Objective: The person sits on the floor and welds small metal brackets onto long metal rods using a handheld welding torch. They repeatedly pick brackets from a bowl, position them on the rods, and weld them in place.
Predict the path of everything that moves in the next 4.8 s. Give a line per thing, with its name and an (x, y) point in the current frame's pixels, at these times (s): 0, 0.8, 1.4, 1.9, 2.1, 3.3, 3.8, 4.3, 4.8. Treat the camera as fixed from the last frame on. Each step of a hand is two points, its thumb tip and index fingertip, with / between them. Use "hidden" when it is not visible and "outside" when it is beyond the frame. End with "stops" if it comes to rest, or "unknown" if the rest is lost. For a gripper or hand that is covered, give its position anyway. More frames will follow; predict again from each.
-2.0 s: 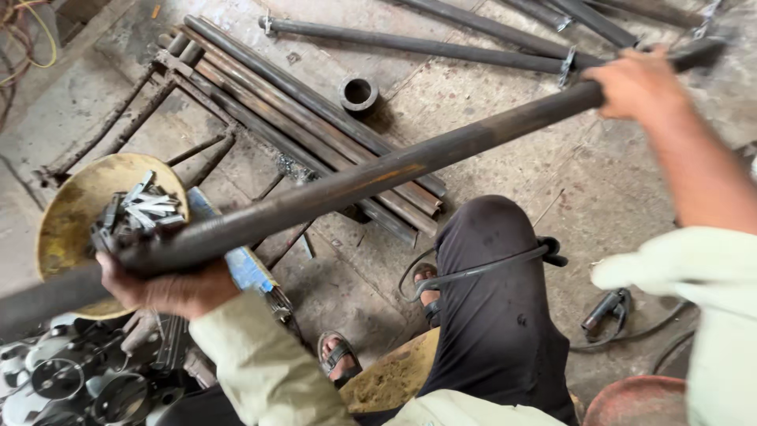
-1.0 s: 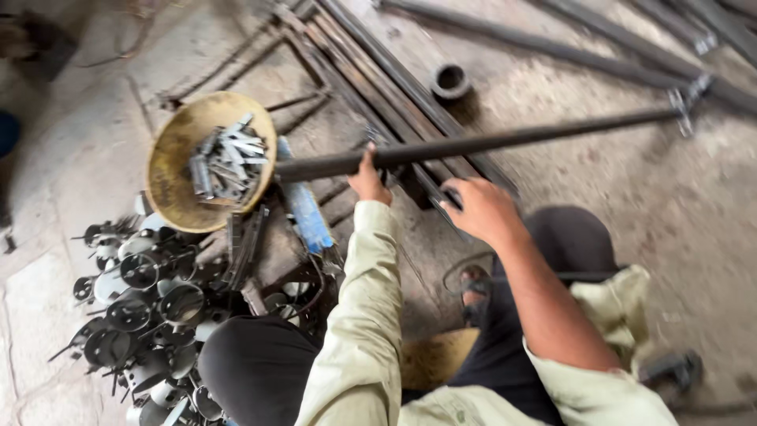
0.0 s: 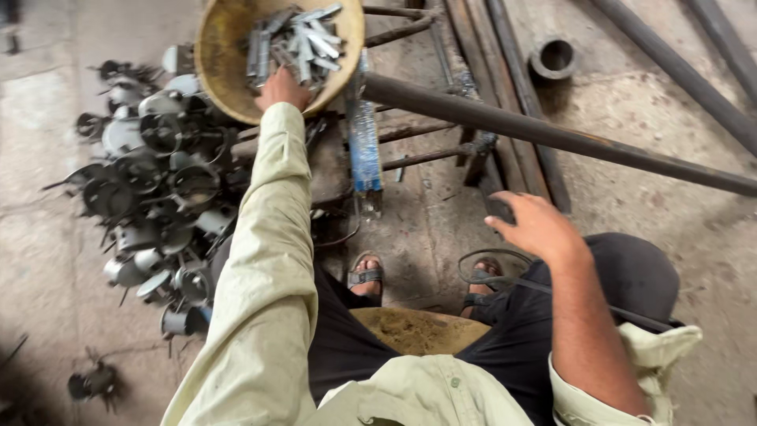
small flat metal bracket: hidden hidden (366, 96) (376, 102) (354, 80) (373, 100) (377, 102) stops
red and black welding electrode holder: outside outside hidden hidden hidden (470, 180) (449, 167) stops
left hand: (308, 93)/(287, 75) (257, 58)/(237, 54) (370, 123)/(372, 121) (355, 113)/(368, 127) (345, 106)/(359, 120) (374, 123)/(372, 131) stops
right hand: (489, 224)/(496, 197) (471, 218)/(479, 190) (719, 318)/(720, 307) (658, 324)/(628, 316) (645, 314)/(609, 310) (433, 206)/(471, 172) (406, 205)/(459, 161) (403, 206)/(451, 160) (403, 205)/(450, 159)

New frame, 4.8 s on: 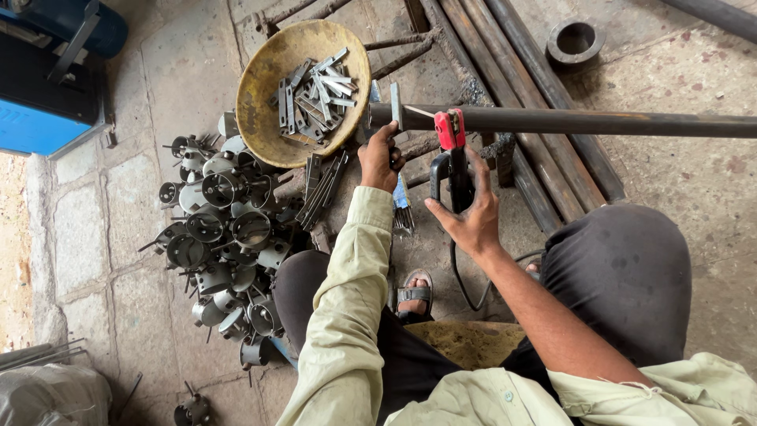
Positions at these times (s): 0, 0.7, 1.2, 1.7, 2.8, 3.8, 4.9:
red and black welding electrode holder: (455, 160) (457, 155) (466, 147) (459, 149) (461, 146) (456, 149) (480, 130)
right hand: (427, 202)/(468, 150) (431, 198)/(473, 139) (440, 190)/(484, 135) (437, 195)/(476, 140) (438, 191)/(478, 135) (437, 194)/(475, 135) (478, 166)/(504, 125)

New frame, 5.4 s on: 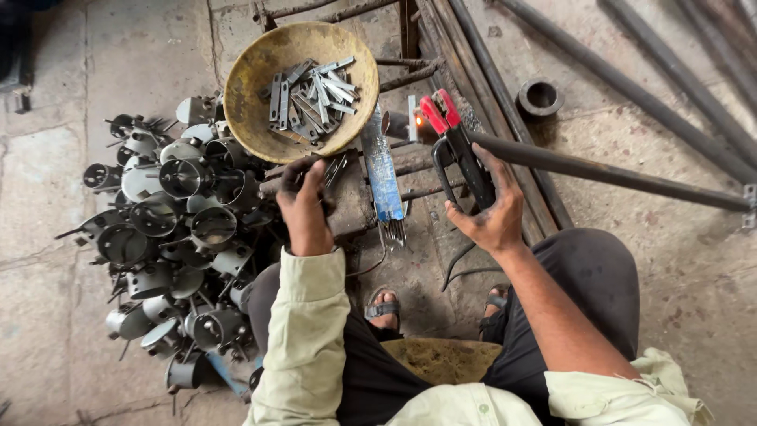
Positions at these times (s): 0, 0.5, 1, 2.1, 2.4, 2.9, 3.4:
left hand: (319, 164)/(315, 160) (322, 155)/(319, 153) (325, 157)/(322, 155) (332, 160)/(329, 156) (332, 160)/(331, 157) (336, 160)/(334, 159) (341, 158)/(339, 159)
right hand: (450, 201)/(477, 145) (448, 202)/(469, 146) (444, 204)/(462, 149) (448, 203)/(469, 147) stops

